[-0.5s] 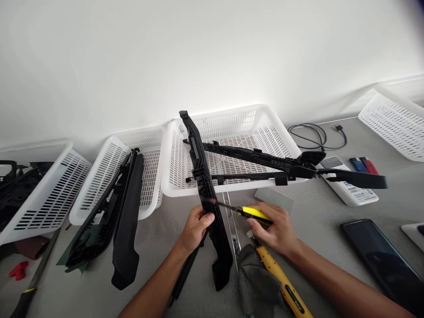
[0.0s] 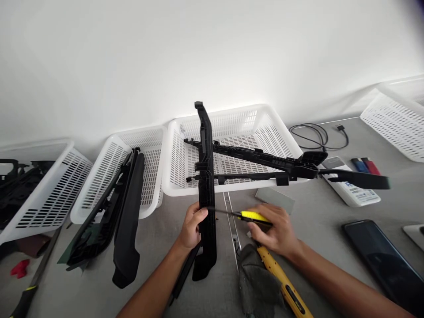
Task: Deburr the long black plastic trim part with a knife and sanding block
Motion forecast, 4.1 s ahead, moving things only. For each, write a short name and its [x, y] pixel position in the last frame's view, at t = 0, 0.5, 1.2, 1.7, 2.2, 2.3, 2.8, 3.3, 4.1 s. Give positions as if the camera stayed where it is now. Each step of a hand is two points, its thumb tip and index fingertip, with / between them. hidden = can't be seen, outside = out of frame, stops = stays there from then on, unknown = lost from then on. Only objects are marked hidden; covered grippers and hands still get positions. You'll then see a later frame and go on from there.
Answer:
long black plastic trim part: [207, 190] [211, 180] [210, 190] [205, 209] [193, 209] [189, 212] [199, 217] [199, 216] [207, 192]
yellow and black utility knife: [248, 216] [251, 205] [252, 204] [250, 203] [250, 203] [249, 203] [240, 221] [237, 219] [247, 205]
dark gray cloth: [258, 283] [258, 283] [258, 283] [258, 283] [258, 283] [257, 283] [225, 291] [215, 299] [215, 288]
left hand: [207, 208]/[209, 217] [204, 210]/[215, 219] [203, 215]/[216, 220] [216, 225]/[225, 228] [201, 209]/[222, 218] [196, 204]/[222, 216] [180, 210]/[211, 216] [180, 203]/[212, 216] [197, 208]/[221, 219]
right hand: [247, 217]/[246, 216] [250, 210]/[248, 209] [250, 208]/[248, 209] [250, 208]/[247, 209] [251, 210]/[246, 209] [254, 211]/[246, 209] [248, 228]/[232, 216] [237, 224]/[237, 219] [247, 216]/[242, 209]

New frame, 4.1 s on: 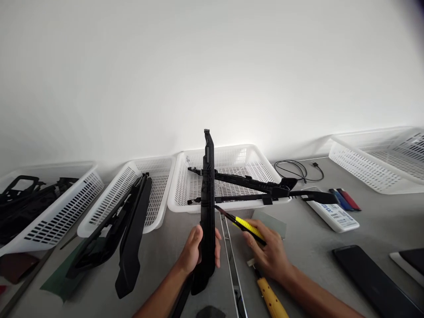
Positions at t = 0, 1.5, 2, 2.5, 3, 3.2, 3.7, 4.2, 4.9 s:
long black plastic trim part: [208, 210] [210, 201] [209, 204] [213, 201] [214, 191] [214, 190] [212, 186] [211, 184] [211, 182]
yellow and black utility knife: [243, 224] [241, 229] [240, 233] [236, 231] [242, 227] [245, 225] [244, 225] [246, 222] [239, 231]
left hand: [198, 224]/[219, 240] [201, 223]/[224, 242] [204, 223]/[221, 238] [210, 236]/[223, 241] [211, 227]/[222, 232] [213, 227]/[222, 230] [211, 225]/[219, 229] [212, 224]/[220, 228] [210, 221]/[220, 226]

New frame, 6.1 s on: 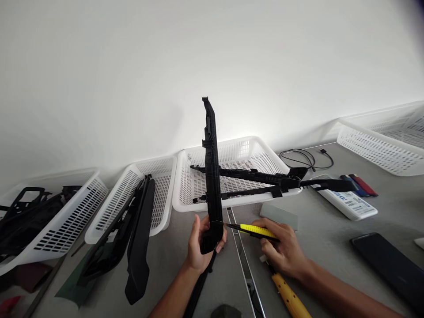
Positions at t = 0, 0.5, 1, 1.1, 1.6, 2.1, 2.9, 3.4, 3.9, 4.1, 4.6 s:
long black plastic trim part: [212, 176] [209, 174] [207, 175] [205, 174] [205, 173] [205, 170] [195, 180] [196, 181] [195, 184] [194, 180] [207, 181]
yellow and black utility knife: [249, 229] [249, 233] [245, 240] [249, 233] [244, 241] [244, 241] [244, 250] [250, 237] [253, 233] [252, 230] [254, 225]
left hand: [199, 213]/[221, 227] [194, 213]/[219, 225] [200, 214]/[221, 225] [200, 214]/[222, 224] [198, 214]/[226, 225] [194, 216]/[225, 223] [209, 217]/[225, 231] [208, 216]/[221, 232] [204, 215]/[221, 227] [205, 215]/[220, 220] [211, 219]/[223, 220]
right hand: [263, 238]/[251, 233] [265, 240]/[253, 236] [263, 245]/[251, 240] [263, 246]/[251, 241] [260, 250]/[248, 247] [258, 248]/[243, 239] [260, 256]/[243, 246] [265, 247]/[249, 237] [269, 238]/[259, 239] [267, 237]/[257, 237] [265, 232]/[258, 232]

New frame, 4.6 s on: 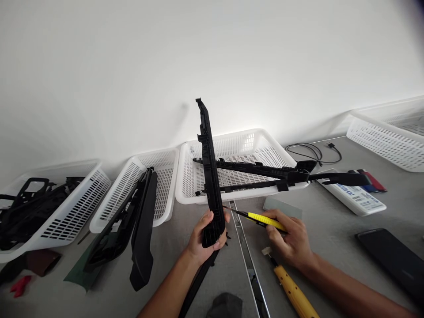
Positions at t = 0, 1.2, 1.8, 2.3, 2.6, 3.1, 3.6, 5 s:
long black plastic trim part: [210, 173] [213, 175] [221, 183] [213, 189] [216, 191] [221, 190] [230, 192] [226, 197]
yellow and black utility knife: [257, 218] [257, 215] [258, 218] [256, 223] [257, 224] [258, 215] [258, 219] [257, 227]
left hand: [214, 212]/[226, 212] [217, 213]/[229, 212] [215, 215]/[231, 214] [221, 226]/[233, 214] [222, 228]/[233, 220] [213, 214]/[233, 217] [219, 214]/[237, 215] [220, 215]/[235, 215]

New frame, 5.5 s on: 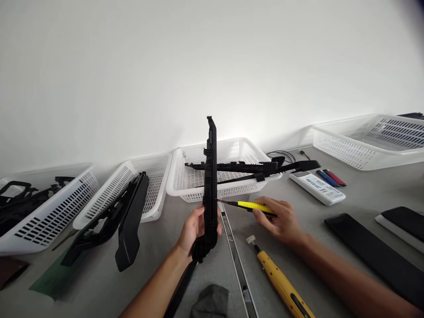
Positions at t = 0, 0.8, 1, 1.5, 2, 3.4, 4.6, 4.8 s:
long black plastic trim part: [210, 188] [211, 204] [209, 210] [209, 211] [211, 214] [203, 229] stops
yellow and black utility knife: [248, 205] [250, 203] [246, 210] [244, 209] [248, 205] [240, 210] [248, 203] [245, 204]
left hand: [207, 207]/[215, 208] [208, 208]/[221, 208] [206, 204]/[221, 208] [206, 200]/[222, 212] [207, 201]/[222, 206] [201, 198]/[215, 211] [203, 203]/[219, 210] [203, 203]/[219, 211]
right hand: [254, 210]/[253, 211] [255, 207]/[254, 209] [252, 210]/[250, 211] [249, 212]/[247, 212] [251, 211]/[248, 213] [244, 217]/[241, 213] [246, 209]/[249, 210] [246, 210]/[249, 211]

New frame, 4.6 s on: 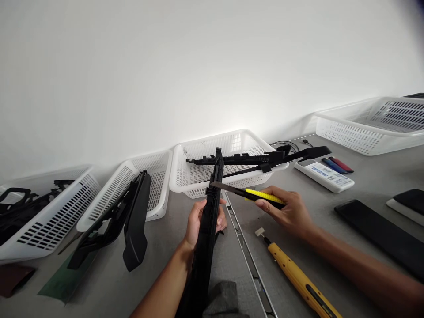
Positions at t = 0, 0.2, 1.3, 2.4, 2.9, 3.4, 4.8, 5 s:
long black plastic trim part: [208, 225] [208, 225] [207, 230] [208, 234] [210, 235] [210, 236] [212, 228] [214, 221]
yellow and black utility knife: [254, 194] [251, 196] [248, 205] [254, 191] [252, 189] [250, 196] [249, 200] [255, 190]
right hand: [253, 201]/[255, 202] [253, 202]/[255, 203] [261, 212]/[250, 211] [263, 202]/[255, 197] [261, 196]/[254, 191] [261, 201]/[253, 195] [261, 205]/[252, 200] [263, 198]/[255, 192]

